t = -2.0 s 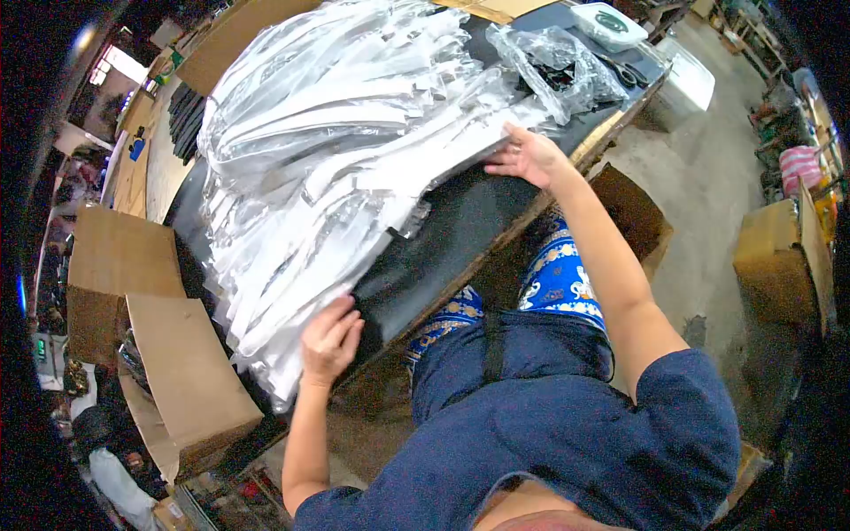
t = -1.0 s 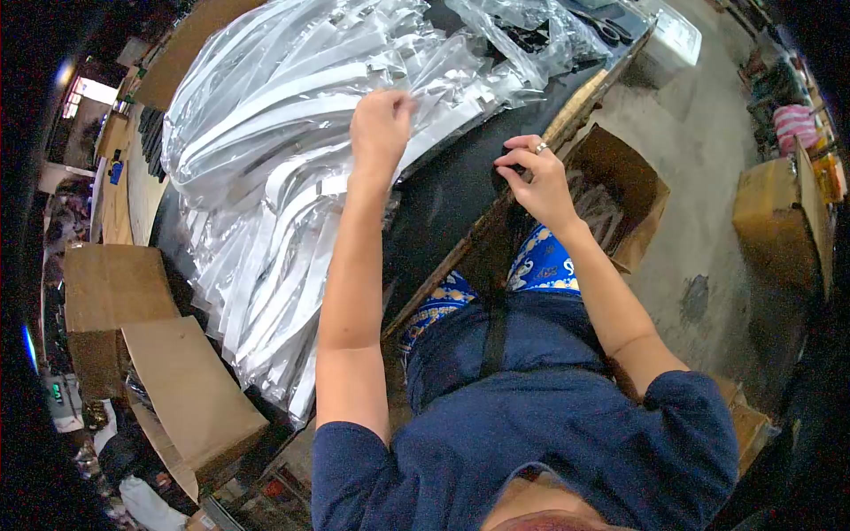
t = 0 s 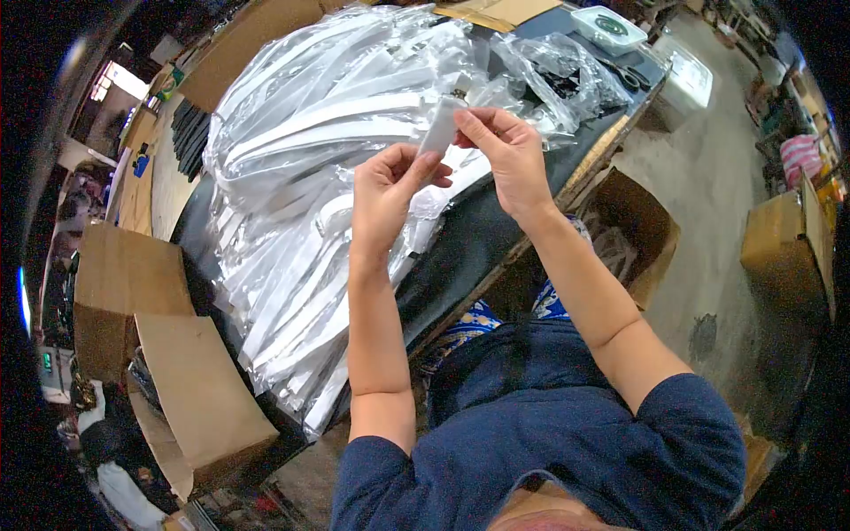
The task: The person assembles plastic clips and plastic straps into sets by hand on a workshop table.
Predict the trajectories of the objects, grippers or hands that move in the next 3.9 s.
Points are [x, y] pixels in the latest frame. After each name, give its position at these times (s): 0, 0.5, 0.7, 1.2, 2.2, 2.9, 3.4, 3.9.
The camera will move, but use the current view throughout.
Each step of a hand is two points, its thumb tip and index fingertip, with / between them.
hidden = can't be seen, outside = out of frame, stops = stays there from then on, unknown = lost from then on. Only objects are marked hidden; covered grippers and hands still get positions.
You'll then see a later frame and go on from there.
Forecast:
white strap with metal buckle in clear sleeve: [434, 141] [381, 147] [388, 151] [398, 146] [393, 161] [396, 166] [416, 186] [421, 168]
left hand: [437, 156]/[440, 161] [399, 172]/[400, 155] [404, 173]/[407, 160] [403, 172]/[395, 150] [394, 167]/[383, 146] [403, 171]/[409, 142] [411, 171]/[430, 156] [426, 163]/[438, 164]
right hand: [462, 117]/[454, 120] [391, 141]/[398, 135] [392, 124]/[391, 126] [397, 167]/[398, 158] [404, 182]/[401, 184] [431, 172]/[435, 164] [417, 146]/[419, 142] [489, 94]/[485, 93]

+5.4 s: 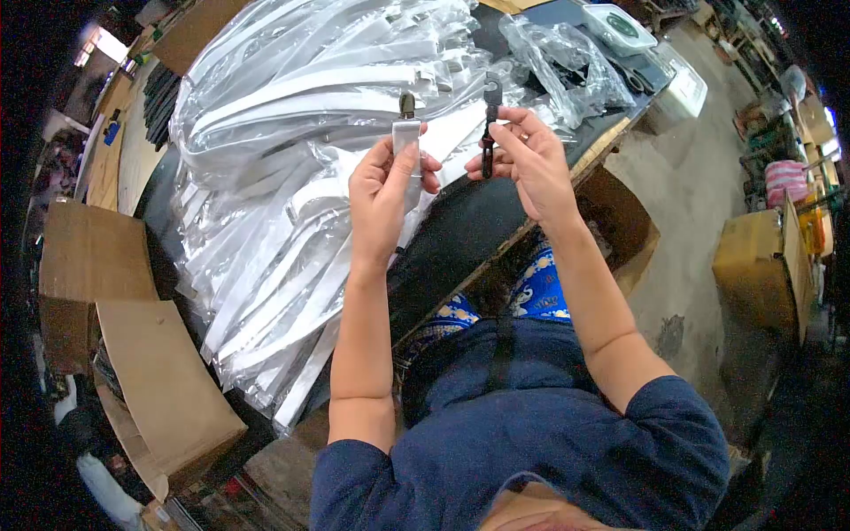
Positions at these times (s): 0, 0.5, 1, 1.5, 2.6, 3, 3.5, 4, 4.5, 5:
white strap with metal buckle in clear sleeve: [408, 149] [407, 152] [406, 152] [404, 148] [412, 174] [413, 185] [418, 204] [421, 204] [424, 204] [422, 192]
black plastic hanger clip: [489, 133] [475, 144] [462, 147] [466, 156] [436, 182] [430, 187] [424, 167] [419, 155] [424, 148] [434, 146]
left hand: [413, 145]/[426, 131] [415, 146]/[425, 130] [412, 146]/[424, 130] [413, 146]/[414, 127] [410, 151]/[418, 134] [407, 158]/[404, 117] [419, 159]/[417, 127] [420, 158]/[422, 135] [432, 161]/[428, 134] [434, 163]/[435, 142]
right hand: [496, 125]/[491, 116] [486, 134]/[484, 137] [476, 156]/[464, 140] [471, 163]/[471, 150] [447, 202]/[432, 191] [439, 214]/[428, 194] [443, 193]/[425, 168] [442, 190]/[437, 177] [442, 181]/[440, 169] [456, 162]/[454, 148]

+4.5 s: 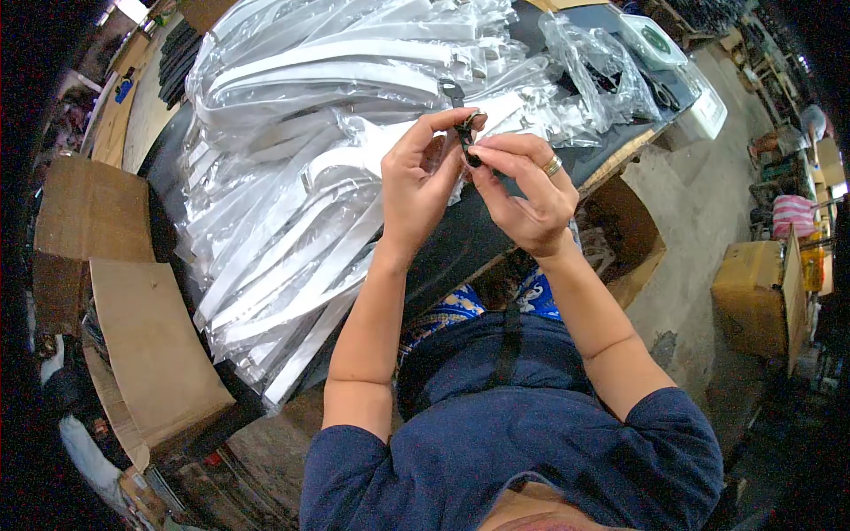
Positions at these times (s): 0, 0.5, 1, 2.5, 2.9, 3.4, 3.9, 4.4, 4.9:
white strap with metal buckle in clear sleeve: [456, 186] [455, 173] [454, 162] [463, 190] [454, 171] [451, 174] [458, 181] [491, 151] [518, 159]
black plastic hanger clip: [464, 127] [475, 128] [475, 130] [507, 122] [517, 131] [516, 144] [525, 150] [560, 123] [576, 115]
left hand: [469, 143]/[468, 115] [471, 144]/[475, 124] [477, 156]/[478, 127] [491, 164]/[486, 133] [494, 167]/[494, 141] [492, 163]/[493, 143] [494, 169]/[500, 151] [500, 172]/[486, 136] [525, 166]/[523, 140]
right hand: [479, 165]/[481, 151] [496, 147]/[499, 132] [498, 141]/[491, 126] [507, 153]/[512, 138] [513, 150]/[526, 128] [507, 153]/[517, 138] [512, 160]/[522, 144] [554, 124]/[559, 119] [587, 107]/[596, 86]

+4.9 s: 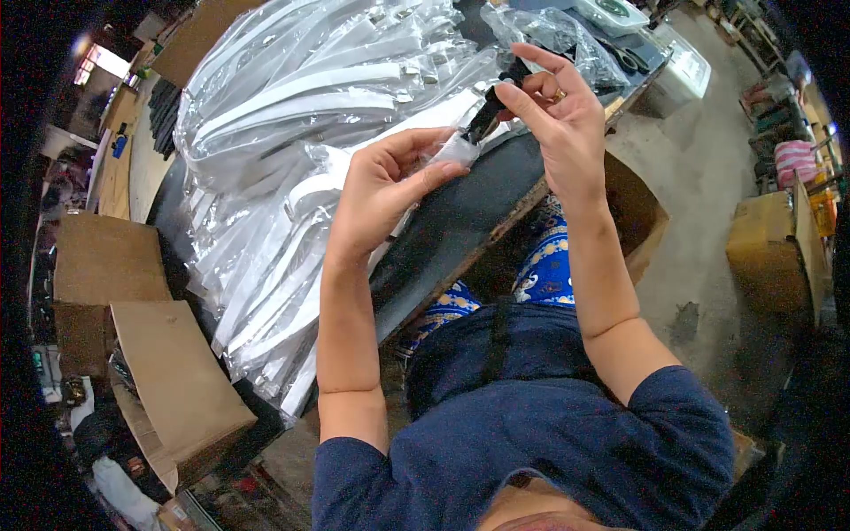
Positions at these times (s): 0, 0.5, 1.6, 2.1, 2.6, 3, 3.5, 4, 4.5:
white strap with metal buckle in clear sleeve: [452, 154] [461, 156] [353, 83] [303, 50] [219, 6] outside [700, 45] [663, 111] [658, 129]
black plastic hanger clip: [497, 98] [511, 98] outside hidden hidden hidden outside hidden hidden
left hand: [455, 159]/[455, 135] [486, 125]/[486, 104] [336, 94]/[303, 38] unknown
right hand: [504, 88]/[511, 64] [513, 93]/[519, 72] outside/[361, 19] unknown

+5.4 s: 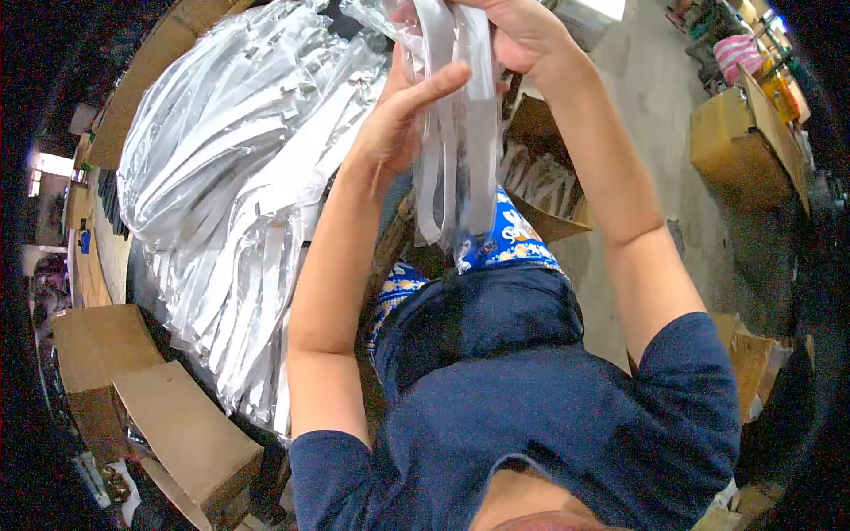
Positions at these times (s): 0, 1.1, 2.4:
white strap with metal buckle in clear sleeve: [454, 119] [510, 107] [546, 170]
left hand: [463, 68]/[443, 26] [522, 42]/[522, 47] [460, 133]/[479, 117]
right hand: outside [505, 160]/[503, 117] [532, 177]/[535, 175]

